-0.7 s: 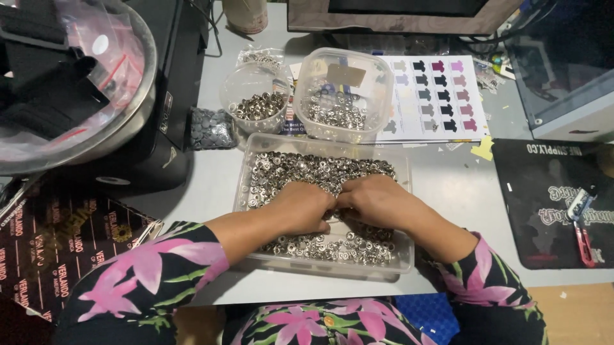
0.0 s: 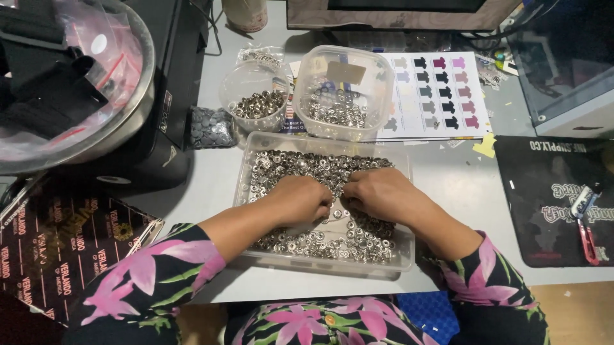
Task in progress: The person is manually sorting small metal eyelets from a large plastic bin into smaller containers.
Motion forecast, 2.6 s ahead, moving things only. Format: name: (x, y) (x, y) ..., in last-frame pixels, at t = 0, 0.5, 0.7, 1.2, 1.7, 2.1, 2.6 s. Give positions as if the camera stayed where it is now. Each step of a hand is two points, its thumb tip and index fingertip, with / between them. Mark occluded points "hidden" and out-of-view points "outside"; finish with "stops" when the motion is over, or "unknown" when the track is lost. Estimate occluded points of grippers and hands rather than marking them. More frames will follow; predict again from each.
small bunch of silver metal eyelets: hidden hidden hidden (332, 203) (349, 98) hidden hidden
left hand: (322, 214)/(322, 213) (321, 223)/(324, 215) (322, 222)/(323, 217) (326, 210)/(321, 212) (340, 98)/(344, 100) (320, 201)/(320, 198) (284, 232)/(299, 219)
right hand: (354, 205)/(347, 200) (354, 204)/(348, 199) (355, 204)/(350, 198) (352, 203)/(351, 198) (355, 201)/(350, 199) (379, 180)/(372, 172) (354, 202)/(327, 188)

